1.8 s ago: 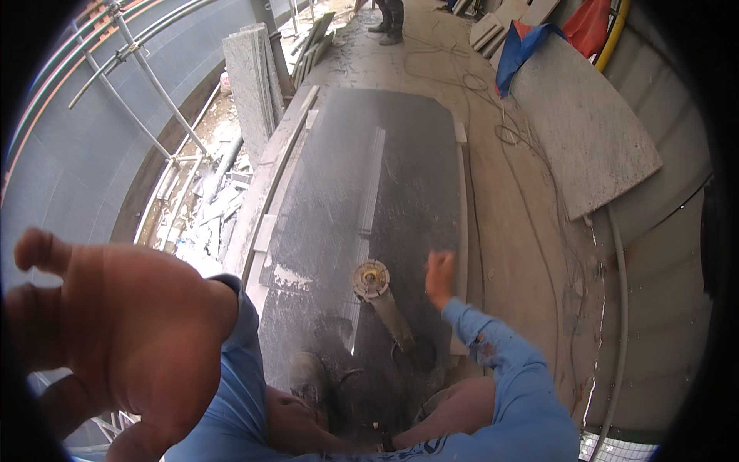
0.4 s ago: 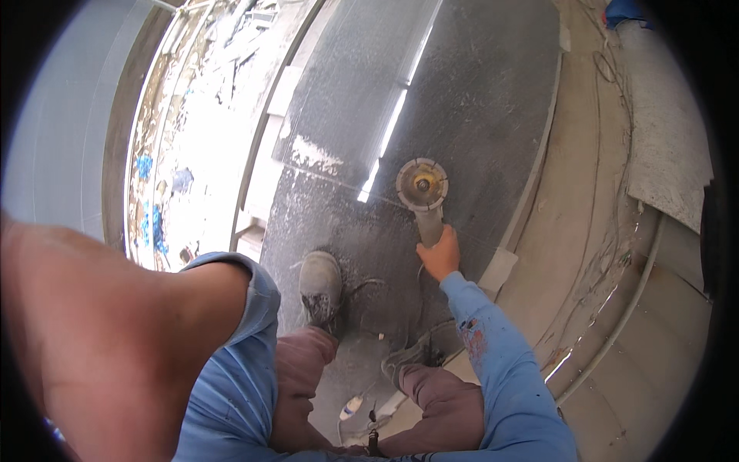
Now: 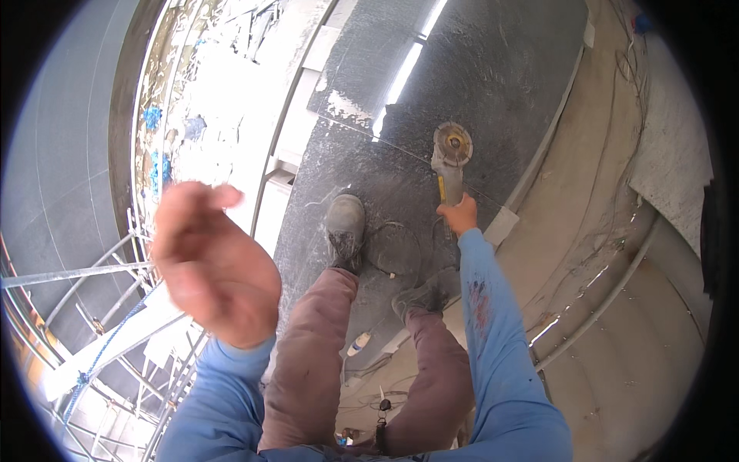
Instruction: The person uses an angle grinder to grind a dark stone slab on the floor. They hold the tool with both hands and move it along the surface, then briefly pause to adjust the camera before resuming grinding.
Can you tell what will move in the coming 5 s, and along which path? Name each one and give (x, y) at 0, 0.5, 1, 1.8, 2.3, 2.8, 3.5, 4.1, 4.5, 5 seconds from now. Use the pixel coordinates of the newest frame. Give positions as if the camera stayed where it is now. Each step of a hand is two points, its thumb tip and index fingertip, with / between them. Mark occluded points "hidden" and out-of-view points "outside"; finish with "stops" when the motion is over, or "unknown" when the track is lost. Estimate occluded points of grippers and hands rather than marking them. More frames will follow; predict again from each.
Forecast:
angle grinder: (451, 171) (401, 268) (569, 115) hidden hidden hidden hidden hidden hidden hidden
black power cord: (406, 237) (313, 425) hidden hidden hidden hidden (584, 11) (689, 225) (687, 343) hidden
left hand: (176, 292)/(185, 206) (326, 418)/(317, 386) (398, 363)/(381, 321) (386, 404)/(367, 386) (353, 345)/(333, 329) (442, 380)/(407, 372) outside/(544, 6) (573, 318)/(555, 316) unknown
right hand: (439, 210)/(452, 198) (389, 305)/(395, 296) (510, 212)/(507, 189) (622, 45)/(592, 43) unknown

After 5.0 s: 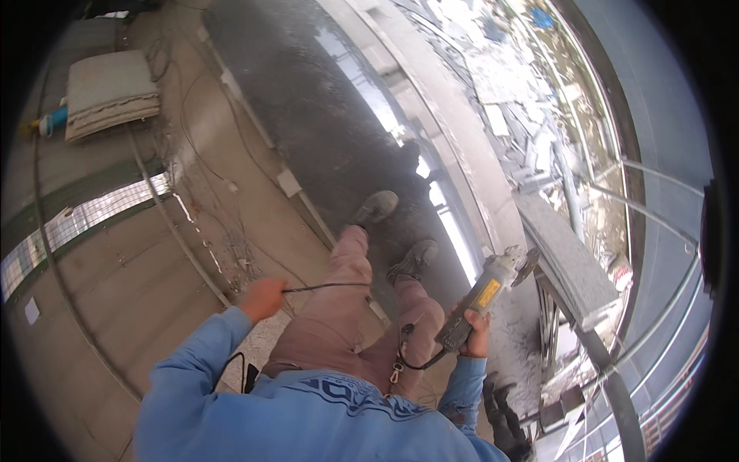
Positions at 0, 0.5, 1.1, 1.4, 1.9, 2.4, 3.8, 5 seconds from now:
angle grinder: (485, 295) (479, 310) (472, 266) (446, 238) (428, 202) (434, 184) (424, 170) (420, 161)
black power cord: (329, 285) (380, 309) (434, 304) (419, 295) (414, 256) (416, 234) (422, 233) (416, 229)
left hand: (282, 294)/(281, 291) (339, 287)/(332, 278) (449, 267)/(450, 254) (455, 235)/(453, 238) (438, 201)/(435, 201) (420, 177)/(434, 175) (435, 176)/(432, 174) (430, 166)/(428, 165)
right hand: (468, 313)/(463, 300) (471, 326)/(466, 321) (466, 280)/(461, 279) (442, 252)/(438, 251) (432, 236)/(445, 224) (437, 215)/(447, 203) (432, 198)/(440, 177) (427, 190)/(435, 167)

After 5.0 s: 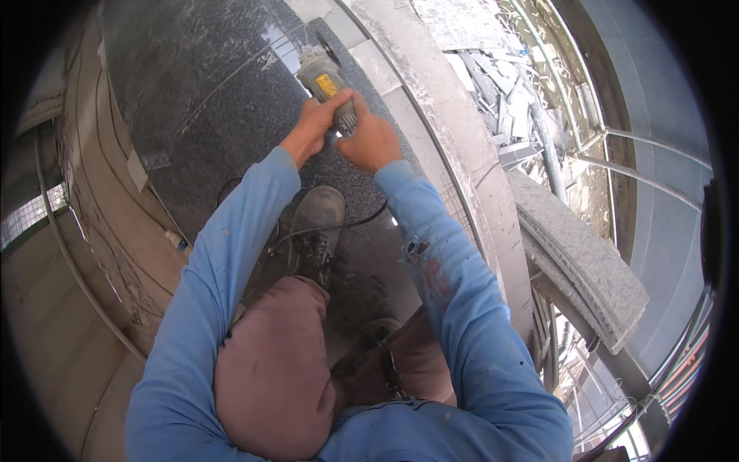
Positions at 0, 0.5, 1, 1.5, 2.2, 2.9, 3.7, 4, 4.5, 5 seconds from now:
angle grinder: (327, 85) (324, 83) (324, 83) (327, 91) (322, 79) (332, 101) (324, 81) (324, 83) (336, 99) (332, 93)
left hand: (348, 92)/(347, 96) (342, 92)/(338, 89) (345, 94)/(343, 94) (348, 104)/(345, 103) (342, 88)/(342, 90) (355, 112)/(352, 110) (346, 90)/(343, 94) (348, 93)/(345, 96) (361, 112)/(356, 113) (355, 104)/(351, 104)
right hand: (344, 141)/(359, 94) (334, 131)/(350, 84) (337, 132)/(350, 86) (339, 142)/(355, 96) (339, 125)/(346, 81) (346, 154)/(359, 106) (335, 128)/(349, 85) (339, 132)/(349, 87) (349, 151)/(362, 104) (344, 145)/(360, 98)

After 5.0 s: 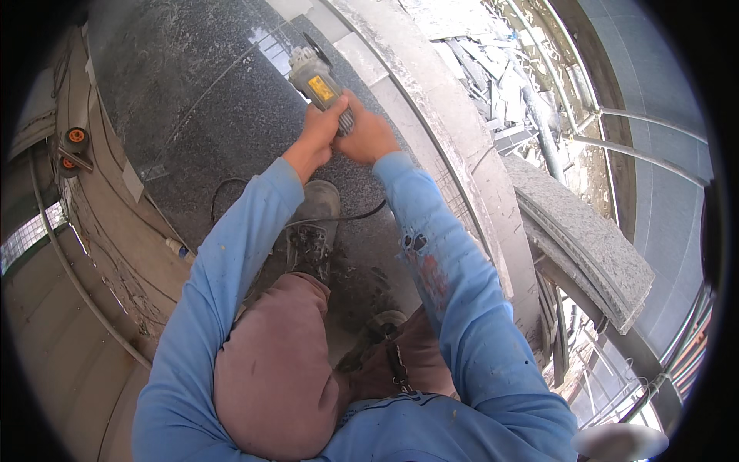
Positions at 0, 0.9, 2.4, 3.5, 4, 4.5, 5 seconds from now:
angle grinder: (319, 88) (315, 83) (311, 78) (323, 92) (316, 83) (323, 93) (331, 101)
black power cord: (327, 219) (323, 217) (321, 216) (320, 220) (321, 218) (344, 216) (350, 218)
left hand: (343, 97)/(339, 97) (339, 91)/(336, 96) (337, 86)/(337, 92) (344, 104)/(349, 109) (325, 144)/(326, 141) (341, 181)/(334, 163) (345, 182)/(338, 173)
right hand: (335, 138)/(347, 91) (331, 131)/(340, 85) (330, 125)/(348, 88) (347, 143)/(365, 119) (333, 136)/(354, 106) (346, 149)/(363, 120) (354, 158)/(372, 128)

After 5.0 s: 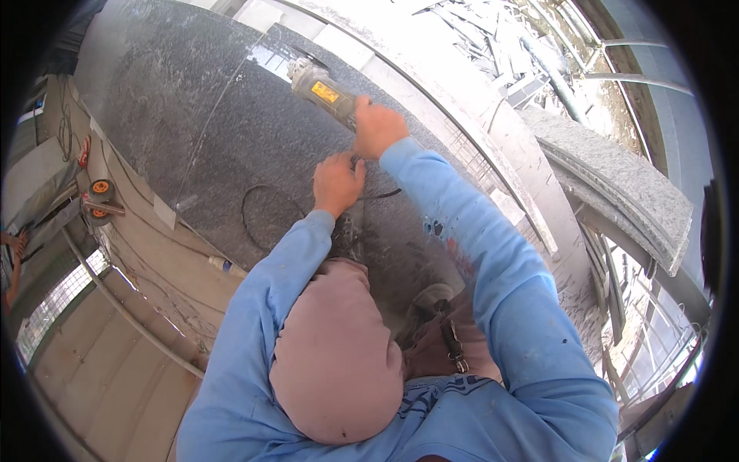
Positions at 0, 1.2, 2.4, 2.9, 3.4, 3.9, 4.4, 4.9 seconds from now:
angle grinder: (324, 92) (308, 79) (314, 84) (304, 77) (323, 91) (324, 90) (316, 85) (309, 82)
right hand: (362, 139)/(371, 107) (346, 119)/(350, 94) (353, 127)/(358, 97) (339, 115)/(344, 91) (360, 135)/(368, 105) (364, 134)/(369, 107) (355, 125)/(358, 102) (346, 124)/(352, 98)

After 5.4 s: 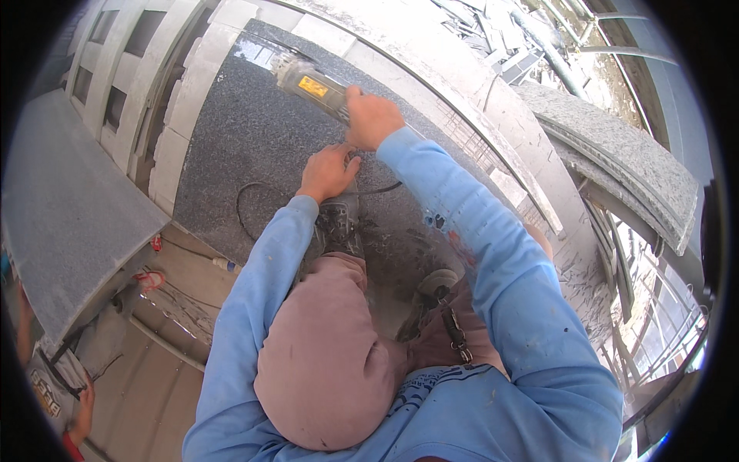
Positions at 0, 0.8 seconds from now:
black power cord: (369, 193) (354, 192)
left hand: (356, 160)/(350, 151) (341, 140)/(334, 132)

